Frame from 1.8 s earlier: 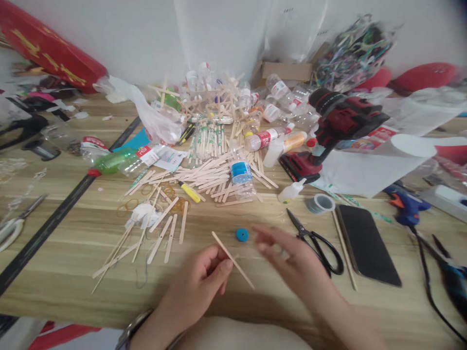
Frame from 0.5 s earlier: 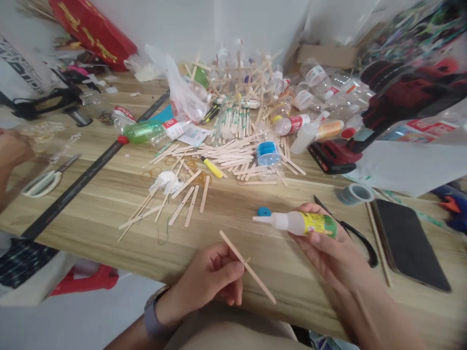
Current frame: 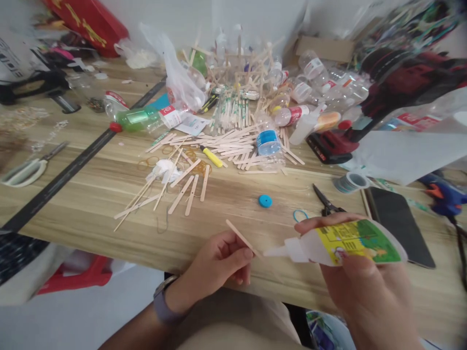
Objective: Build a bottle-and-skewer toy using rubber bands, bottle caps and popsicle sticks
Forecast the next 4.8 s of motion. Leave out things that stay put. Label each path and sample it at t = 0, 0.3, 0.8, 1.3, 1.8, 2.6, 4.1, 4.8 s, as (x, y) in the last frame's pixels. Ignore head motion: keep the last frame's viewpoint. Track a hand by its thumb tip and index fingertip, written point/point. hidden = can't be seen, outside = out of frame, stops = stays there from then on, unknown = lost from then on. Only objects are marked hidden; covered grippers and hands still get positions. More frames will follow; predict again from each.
popsicle stick mounted on a skewer: (257, 253) (255, 253) (254, 251) (253, 251) (252, 249) (251, 250) (241, 236) (249, 245)
glue bottle with yellow-green label: (343, 243) (324, 230) (300, 213) (297, 212) (297, 211) (292, 211) (284, 190) (287, 207)
left hand: (257, 249)/(249, 257) (257, 249)/(250, 259) (256, 249)/(248, 261) (254, 249)/(248, 261) (253, 246)/(246, 259) (253, 246)/(246, 261) (238, 231)/(237, 246) (249, 231)/(245, 252)

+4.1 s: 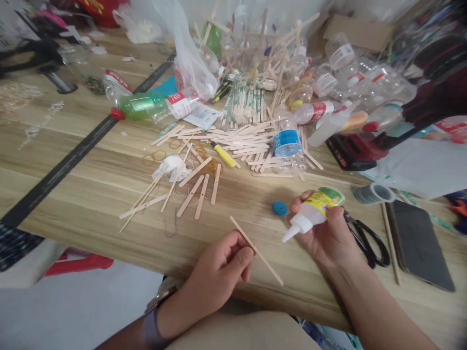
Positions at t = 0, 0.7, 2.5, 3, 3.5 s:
popsicle stick mounted on a skewer: (257, 251) (266, 262) (264, 257) (265, 259) (265, 262)
glue bottle with yellow-green label: (315, 210) (332, 240) hidden hidden (321, 282)
left hand: (254, 246)/(251, 260) (269, 249)/(260, 267) (264, 247)/(258, 265) stops
right hand: (330, 207)/(302, 199) (332, 257)/(313, 225) unknown

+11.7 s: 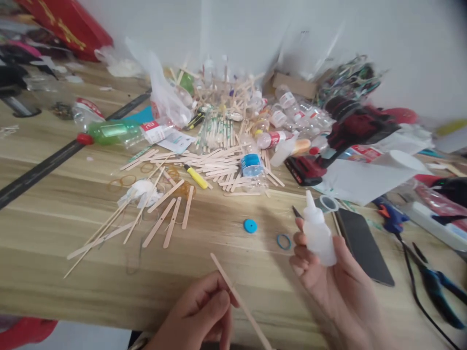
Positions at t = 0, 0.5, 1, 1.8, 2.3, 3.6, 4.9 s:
popsicle stick mounted on a skewer: (239, 300) (228, 292) (220, 293) (222, 296) (227, 295) (216, 189) (215, 193)
glue bottle with yellow-green label: (318, 233) (305, 188) (293, 189) stops
popsicle stick with a drilled hole: (188, 207) (188, 207) (188, 207) (188, 207) (213, 216) (224, 208) (234, 227)
black scissors: (300, 218) (300, 218) (300, 218) (300, 218) (300, 218) (312, 241) (281, 263)
left hand: (232, 286)/(230, 312) (224, 283)/(223, 305) (220, 283)/(223, 304) (219, 294)/(224, 310) (230, 287)/(227, 310) (207, 192)/(204, 199) (225, 238)/(226, 239)
right hand: (337, 233)/(303, 223) (288, 191)/(297, 183) (291, 194)/(299, 188) (197, 200)/(189, 204) (218, 207)/(218, 210) (317, 251)/(312, 239) (293, 281)/(271, 257)

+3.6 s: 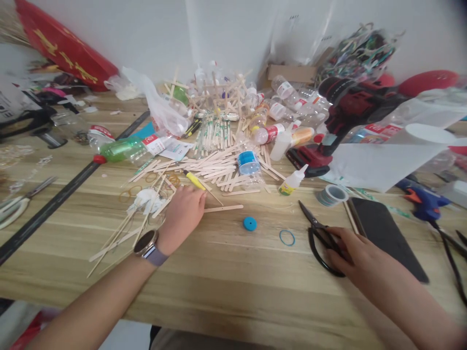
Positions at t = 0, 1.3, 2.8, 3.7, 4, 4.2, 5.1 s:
popsicle stick with a drilled hole: (223, 208) (231, 226) (237, 229) (235, 230) (239, 232) (242, 234) (243, 237)
black scissors: (321, 236) (276, 258) (260, 279) (256, 292) (259, 292) (261, 288) (273, 295)
left hand: (204, 195)/(203, 201) (222, 237)/(225, 238) (236, 245)/(241, 251) (226, 247)/(233, 257) (228, 249)/(235, 262) (226, 252)/(235, 257) (220, 257)/(232, 256)
right hand: (326, 246)/(322, 234) (292, 278)/(267, 253) (257, 279)/(248, 251) (255, 278)/(238, 256) (258, 277)/(240, 262) (262, 277)/(239, 258) (259, 274)/(240, 263)

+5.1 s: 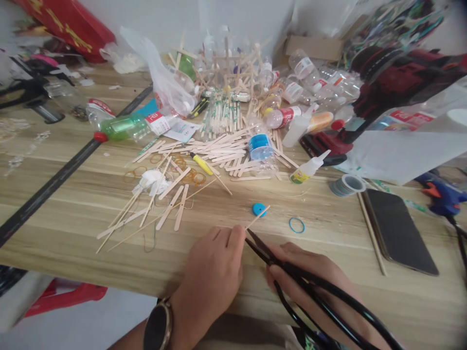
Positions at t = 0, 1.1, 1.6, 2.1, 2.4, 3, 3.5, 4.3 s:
popsicle stick with a drilled hole: (253, 223) (242, 220) (246, 224) (248, 228) (250, 228) (254, 231) (247, 228) (240, 222)
black scissors: (293, 281) (276, 282) (277, 278) (291, 283) (294, 286) (278, 282) (271, 280) (272, 282)
left hand: (229, 241)/(242, 240) (232, 233)/(239, 240) (230, 241)/(238, 245) (231, 242)/(240, 251) (232, 244)/(242, 251) (237, 244)/(247, 247) (230, 238)/(237, 253) (232, 234)/(240, 244)
right hand: (272, 259)/(252, 248) (272, 266)/(249, 245) (267, 263)/(246, 245) (271, 266)/(247, 253) (280, 266)/(255, 257) (306, 289)/(264, 257) (294, 273)/(260, 255) (285, 273)/(257, 251)

